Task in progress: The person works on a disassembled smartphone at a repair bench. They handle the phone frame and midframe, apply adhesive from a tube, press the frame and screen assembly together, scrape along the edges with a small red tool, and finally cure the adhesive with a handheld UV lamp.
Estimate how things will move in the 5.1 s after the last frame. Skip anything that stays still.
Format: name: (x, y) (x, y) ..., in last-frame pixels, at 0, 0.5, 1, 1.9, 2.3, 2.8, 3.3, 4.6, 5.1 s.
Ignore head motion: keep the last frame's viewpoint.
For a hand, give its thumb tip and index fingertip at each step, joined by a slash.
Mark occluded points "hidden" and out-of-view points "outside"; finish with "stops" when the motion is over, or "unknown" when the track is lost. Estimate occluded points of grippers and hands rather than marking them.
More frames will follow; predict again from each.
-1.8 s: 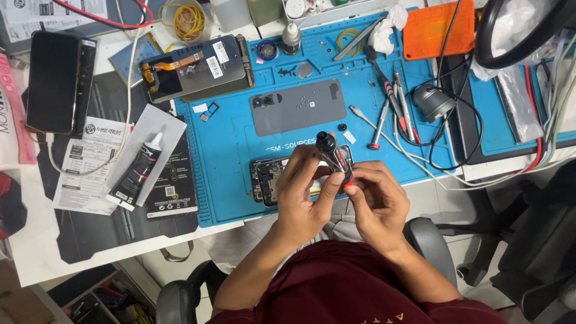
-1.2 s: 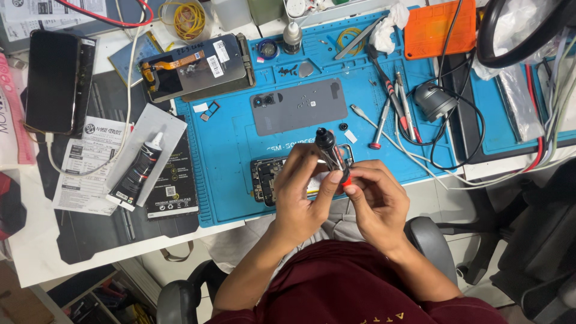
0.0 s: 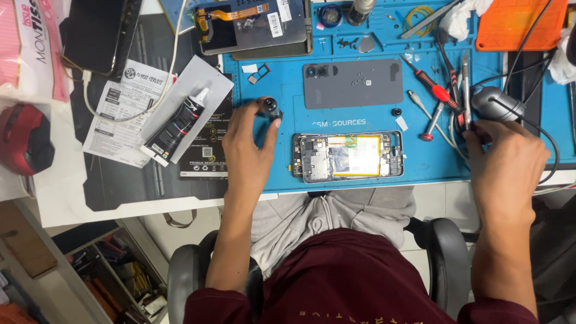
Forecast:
small red-handled scraping tool: hidden hidden hidden (435, 126) (416, 147) (417, 161) (420, 156) (413, 144) (411, 142)
lavender phone midframe: (352, 157) (352, 157) (352, 157) (371, 147) (364, 146) (359, 153) (359, 143) (375, 106) (374, 103)
phone screen assembly with yellow-edged battery: (345, 156) (345, 156) (345, 156) (345, 156) (345, 156) (345, 156) (359, 163) (369, 120) (368, 120)
left hand: (276, 122)/(263, 105) (278, 120)/(264, 105) (282, 126)/(240, 88) (330, 179)/(310, 120) (312, 160)/(321, 141) (311, 188)/(299, 126) (327, 186)/(282, 113) (349, 111)/(330, 76) (351, 105)/(332, 72)
right hand: (468, 133)/(478, 124) (470, 137)/(481, 132) (476, 136)/(484, 136) (410, 156)/(437, 117) (414, 155)/(411, 138) (395, 169)/(408, 162) (405, 160)/(419, 153) (408, 155)/(412, 147) (411, 153)/(411, 143)

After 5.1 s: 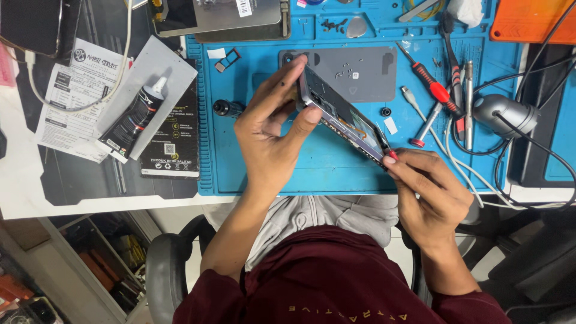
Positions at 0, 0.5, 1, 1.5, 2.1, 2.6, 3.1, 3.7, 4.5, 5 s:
small red-handled scraping tool: (392, 154) (392, 154) (391, 154) (416, 143) (390, 155) (372, 163) (304, 167) (223, 103) (224, 94) (309, 160)
lavender phone midframe: (346, 112) (345, 112) (344, 113) (350, 118) (344, 170) (329, 181) (215, 210) (213, 181) (213, 179) (198, 225)
phone screen assembly with yellow-edged battery: (341, 128) (341, 128) (340, 128) (337, 137) (325, 159) (328, 155) stops
left hand: (319, 112)/(298, 71) (321, 112)/(299, 71) (318, 112)/(296, 71) (307, 145)/(284, 93) (280, 187)/(276, 129) (286, 203)/(262, 130) (184, 247)/(154, 160) (183, 194)/(176, 123) (183, 193)/(178, 124) (134, 243)/(199, 129)
right hand: (392, 165)/(390, 156) (392, 164)/(390, 155) (393, 164)/(388, 155) (408, 154)/(410, 148) (410, 149)/(398, 140) (383, 166)/(372, 155) (310, 178)/(297, 158) (217, 89)/(221, 87) (219, 76)/(225, 78) (319, 152)/(317, 152)

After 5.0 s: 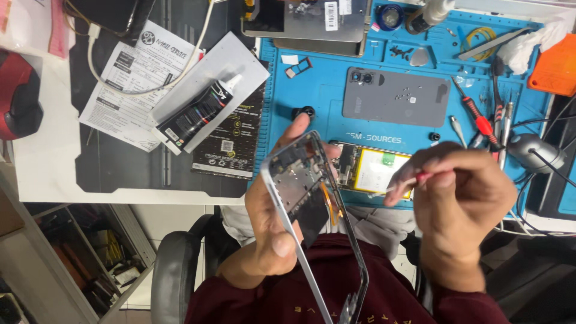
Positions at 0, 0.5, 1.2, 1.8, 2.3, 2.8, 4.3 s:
small red-handled scraping tool: (421, 178) (473, 233) (456, 223) (440, 213) (461, 206) (483, 199) (428, 316)
lavender phone midframe: (317, 229) (396, 244) (423, 250) (396, 252) (393, 246) (380, 243) (360, 225)
left hand: (280, 243)/(298, 136) (393, 263)/(385, 145) (432, 291)/(408, 157) (392, 320)/(408, 206) (396, 314)/(398, 197) (362, 285)/(363, 161) (308, 192)/(367, 147)
right hand: (444, 173)/(424, 172) (463, 236)/(470, 228) (435, 192)/(439, 194) (393, 220)/(407, 207) (397, 206)/(408, 202) (465, 202)/(479, 202) (417, 311)/(443, 299)

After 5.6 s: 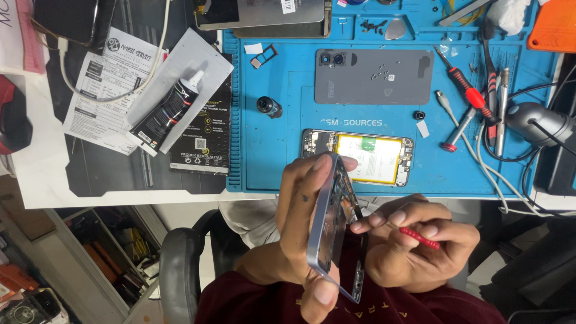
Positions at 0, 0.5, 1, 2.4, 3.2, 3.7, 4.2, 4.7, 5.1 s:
small red-handled scraping tool: (412, 235) (410, 225) (409, 222) (407, 218) (418, 221) (406, 215) (406, 215) (403, 210) (401, 209)
lavender phone midframe: (337, 227) (343, 223) (343, 220) (342, 216) (339, 216) (339, 214) (338, 214) stops
left hand: (317, 280)/(323, 160) (332, 280)/(324, 156) (335, 275)/(324, 154) (336, 265)/(320, 149) (333, 262)/(318, 147) (334, 260)/(318, 146) (331, 259)/(317, 145) (328, 251)/(317, 140) (327, 252)/(317, 140)
right hand: (401, 228)/(429, 228) (399, 223)/(425, 217) (398, 221)/(423, 214) (396, 215)/(423, 211) (404, 221)/(432, 211) (394, 213)/(421, 208) (394, 213)/(418, 209) (393, 209)/(419, 201) (389, 209)/(416, 200)

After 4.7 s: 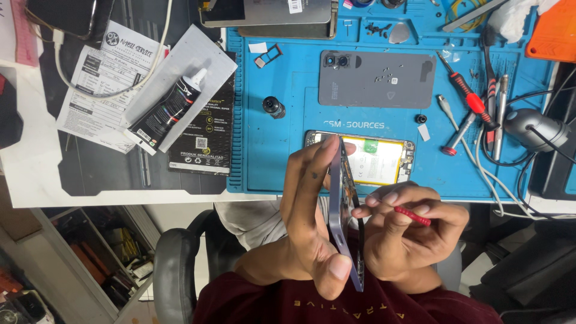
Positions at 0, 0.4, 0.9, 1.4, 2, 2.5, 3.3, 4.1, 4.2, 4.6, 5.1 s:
small red-handled scraping tool: (407, 213) (405, 212) (406, 219) (404, 215) (400, 212) (400, 212) (412, 174) (418, 171) (415, 171) stops
lavender phone midframe: (347, 213) (346, 213) (344, 214) (341, 213) (341, 211) (339, 210) (331, 200) (340, 197) (340, 197) (341, 196) (343, 194)
left hand: (340, 255)/(325, 143) (339, 256)/(325, 143) (337, 254)/(326, 142) (331, 253)/(322, 143) (332, 254)/(323, 143) (330, 250)/(319, 141) (305, 197)/(322, 114) (320, 187)/(324, 102) (321, 184)/(323, 100) (325, 182)/(326, 103) (330, 179)/(325, 102)
right hand: (397, 212)/(422, 204) (393, 212)/(420, 204) (395, 215)/(421, 210) (395, 214)/(420, 205) (390, 211)/(418, 203) (392, 211)/(417, 203) (405, 176)/(416, 169) (412, 173)/(428, 167) (410, 173)/(426, 169) (405, 173)/(426, 169) (402, 171)/(425, 171)

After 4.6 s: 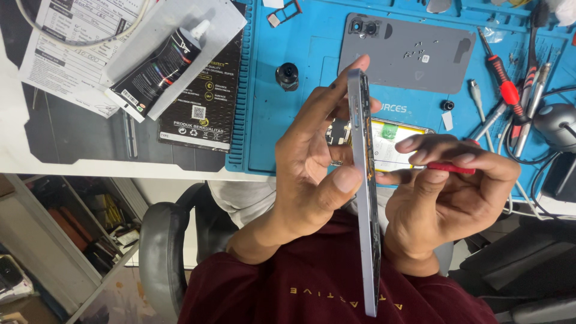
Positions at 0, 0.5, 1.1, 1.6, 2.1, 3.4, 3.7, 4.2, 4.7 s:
small red-handled scraping tool: (443, 167) (441, 169) (438, 170) (504, 195) (503, 207) hidden hidden hidden hidden
lavender phone midframe: (365, 191) (367, 189) (366, 189) (335, 192) (327, 193) (349, 225) (349, 222) stops
left hand: (354, 176)/(353, 78) (357, 171)/(351, 76) (356, 172)/(351, 82) (303, 162)/(369, 100) (278, 165)/(377, 123) (330, 218)/(396, 135) (330, 213)/(395, 128) (338, 209)/(396, 120) (342, 207)/(395, 120)
right hand: (435, 168)/(456, 164) (432, 166)/(454, 166) (430, 165)/(450, 168) (511, 199)/(511, 189) (495, 208)/(499, 212) (421, 247)/(449, 213) (409, 234)/(436, 211) (410, 229)/(435, 205) (412, 232)/(436, 205)

